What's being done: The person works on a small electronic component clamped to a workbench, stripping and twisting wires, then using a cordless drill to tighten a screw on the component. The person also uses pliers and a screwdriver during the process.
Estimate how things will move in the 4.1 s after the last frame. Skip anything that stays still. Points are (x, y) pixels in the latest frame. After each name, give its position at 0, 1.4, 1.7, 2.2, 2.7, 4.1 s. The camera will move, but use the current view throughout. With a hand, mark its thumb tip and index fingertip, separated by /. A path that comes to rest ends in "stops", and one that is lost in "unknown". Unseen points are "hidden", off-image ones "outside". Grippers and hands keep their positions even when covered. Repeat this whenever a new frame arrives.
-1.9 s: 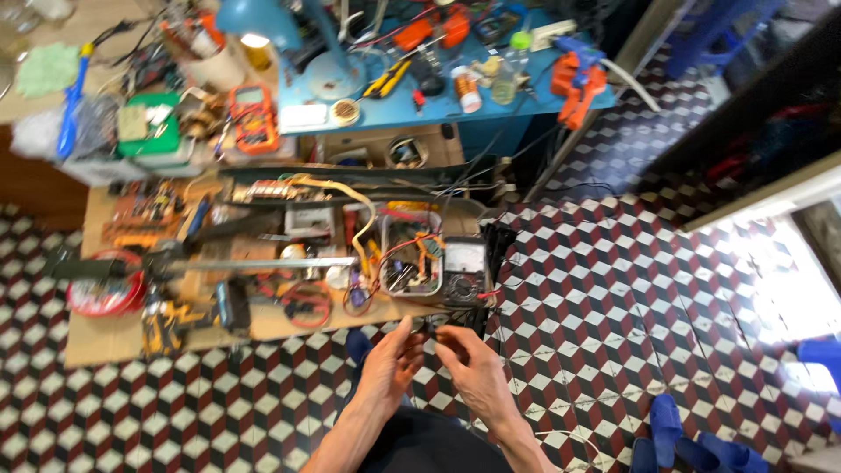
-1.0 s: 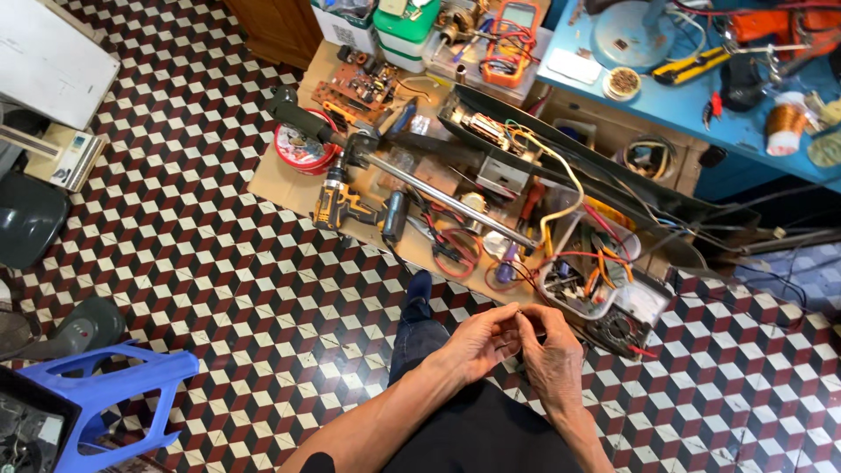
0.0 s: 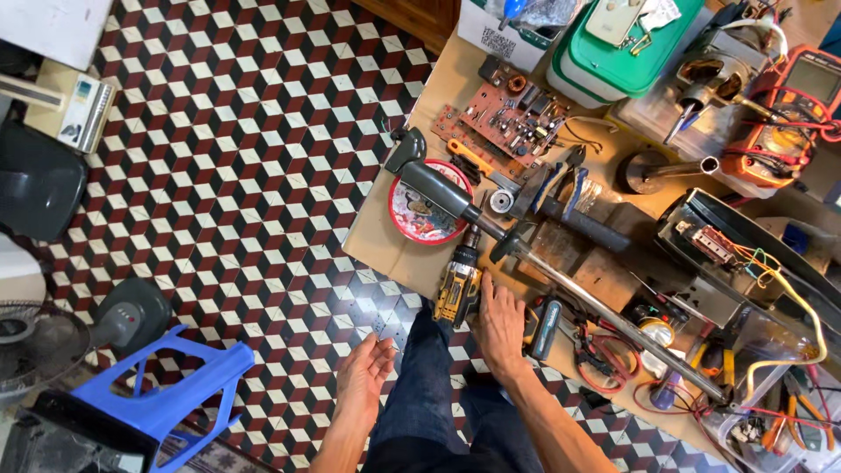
yellow and black cordless drill: (463, 289) outside outside outside outside outside
left hand: (374, 333)/(380, 336) (684, 431)/(676, 431) (706, 465)/outside (712, 461)/(700, 468) outside (667, 402)/(686, 376)
right hand: (474, 318)/(490, 270) outside outside outside outside outside

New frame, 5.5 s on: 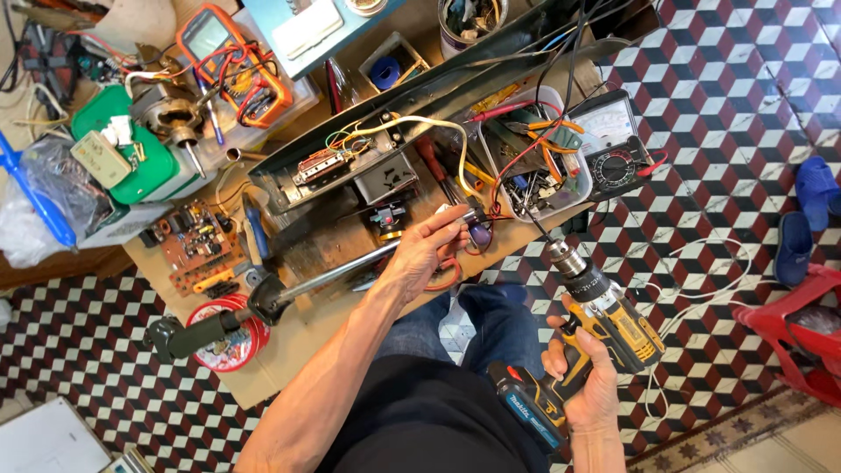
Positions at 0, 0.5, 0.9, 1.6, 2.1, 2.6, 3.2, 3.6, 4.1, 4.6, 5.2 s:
yellow and black cordless drill: (607, 328) (585, 318) (580, 320) (572, 325) (553, 329) (541, 313) (530, 302) (518, 289) (524, 264) (516, 253) (503, 246)
chrome rod with dark green end bracket: (322, 279) (319, 276) (324, 274) (323, 273) (319, 273) (312, 276) (313, 278) (315, 280) (312, 281) (299, 279) (298, 284)
left hand: (454, 225)/(463, 209) (453, 222)/(455, 216) (457, 215)/(462, 208) (461, 215)/(465, 207) (467, 234)/(470, 224) (461, 236)/(461, 225) (465, 239)/(464, 227) (464, 233)/(463, 225) (465, 232)/(465, 215) (466, 227)/(456, 203) (467, 229)/(456, 206)
right hand: (582, 332)/(567, 300) (561, 319)/(552, 292) (551, 322)/(543, 303) (535, 324)/(536, 310) (512, 333)/(513, 324) (499, 319)/(504, 314) (492, 315)/(494, 312) (488, 304)/(498, 295) (489, 295)/(497, 285) (485, 290)/(493, 272) (467, 274)/(488, 270)

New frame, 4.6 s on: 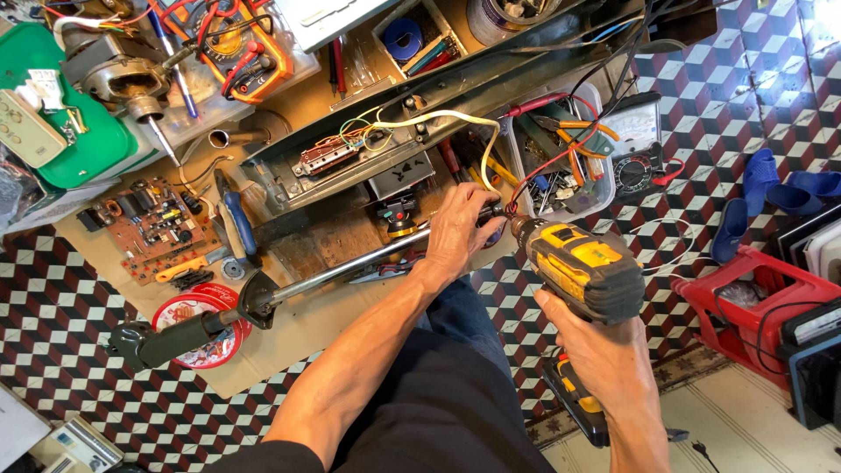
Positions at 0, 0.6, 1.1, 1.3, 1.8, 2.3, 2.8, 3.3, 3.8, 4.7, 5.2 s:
yellow and black cordless drill: (581, 269) (571, 264) (575, 266) (576, 266) (573, 266) (573, 267) (572, 266) (571, 266) (569, 267) (564, 269) (560, 267)
right hand: (547, 309)/(550, 286) (533, 295)/(546, 285) (534, 294)/(546, 297) (534, 293)/(546, 297) (532, 292)/(545, 288) stops

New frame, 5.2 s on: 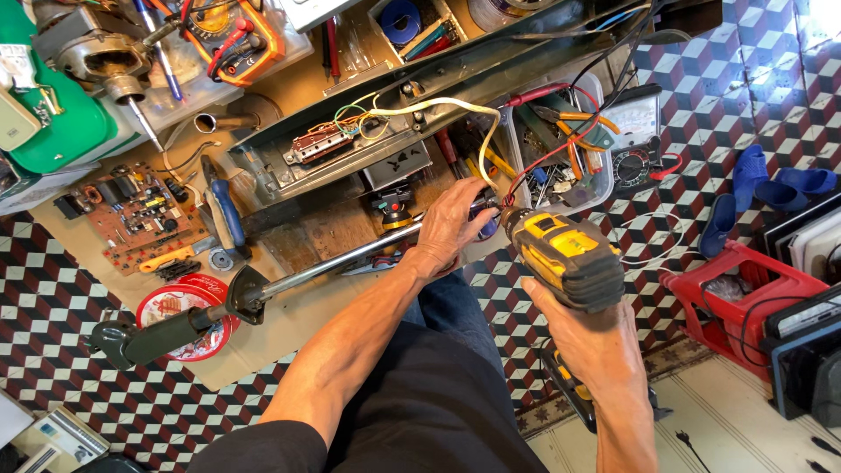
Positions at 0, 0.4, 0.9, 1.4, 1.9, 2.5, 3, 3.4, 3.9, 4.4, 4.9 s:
yellow and black cordless drill: (568, 259) (566, 256) (603, 321) (597, 316) (600, 312) (600, 315) (588, 313) (590, 317) stops
chrome rod with dark green end bracket: (301, 276) (302, 275) (321, 275) (327, 269) (326, 255) (310, 259) (308, 264) (307, 263) (248, 287) (253, 280) (326, 259)
left hand: (495, 213)/(485, 183) (493, 211)/(483, 180) (489, 213)/(476, 181) (487, 214)/(478, 184) (479, 210)/(474, 187) (476, 203)/(457, 201) (482, 203)/(462, 191) (479, 204)/(461, 179) (475, 182)/(473, 184) (474, 180)/(474, 180) (485, 201)/(473, 175)
right hand: (533, 287)/(551, 268) (540, 295)/(545, 272) (565, 339)/(568, 335) (565, 327)/(565, 322) (570, 326)/(570, 319) (571, 332)/(570, 323) (558, 338)/(560, 326) (561, 336)/(561, 328) (557, 337)/(558, 327) stops

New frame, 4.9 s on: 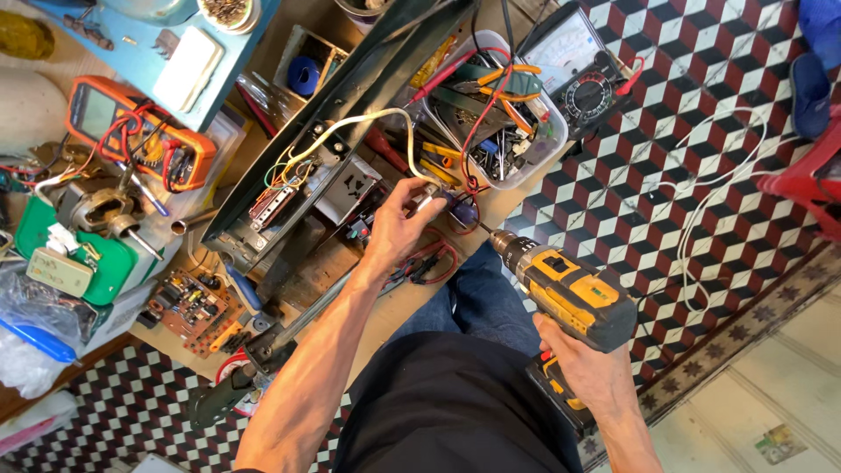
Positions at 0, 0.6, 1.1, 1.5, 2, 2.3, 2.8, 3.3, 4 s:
yellow and black cordless drill: (574, 296) (626, 275) (626, 253) (578, 279) (616, 271) (646, 216) (417, 277) (342, 394) (398, 380)
chrome rod with dark green end bracket: (322, 302) (315, 319) (293, 342) (293, 342) (305, 336) (313, 332) (260, 393) stops
left hand: (441, 205)/(429, 183) (452, 211)/(431, 187) (420, 245)/(386, 214) (405, 278)/(406, 267) (451, 221)/(421, 187) (423, 229)/(407, 208) (344, 354)/(365, 296) (288, 458)/(308, 406) (362, 390)/(369, 363)
right hand: (541, 322)/(543, 315) (570, 302)/(569, 285) (580, 291)/(573, 274) (533, 316)/(537, 307) (551, 312)/(559, 276) (583, 249)/(596, 215) (419, 325)/(422, 318) (355, 428)/(317, 409) (419, 373)/(361, 374)

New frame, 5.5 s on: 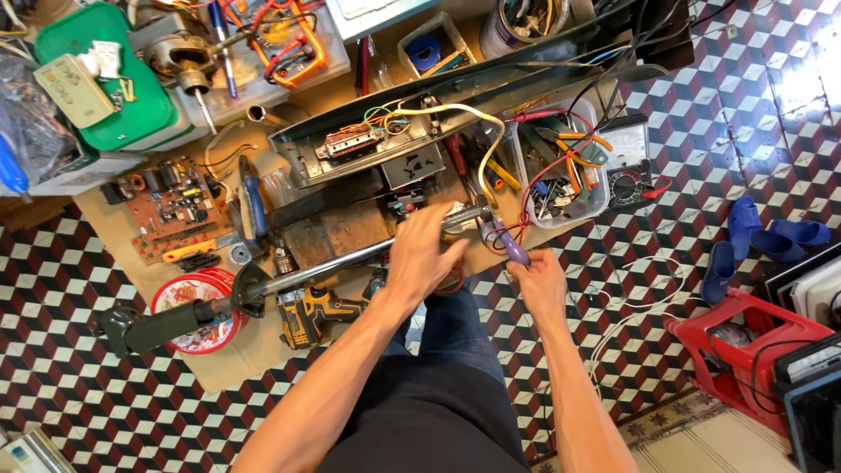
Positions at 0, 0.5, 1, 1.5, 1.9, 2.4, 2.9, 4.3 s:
purple-handled screwdriver: (513, 247) (546, 240) (550, 242) (542, 237) (520, 233) (508, 227) (496, 220) (494, 219)
chrome rod with dark green end bracket: (309, 273) (321, 259) (314, 256) (306, 256) (303, 256) (295, 263) (290, 265) (291, 268)
left hand: (463, 244)/(450, 206) (493, 225)/(481, 193) (491, 221)/(480, 194) stops
right hand: (512, 262)/(526, 256) (534, 231)/(545, 227) (544, 235)/(555, 232) (538, 232)/(548, 229) (513, 236)/(522, 224) (511, 239)/(523, 233) (506, 239)/(517, 237) (516, 245)/(512, 226)

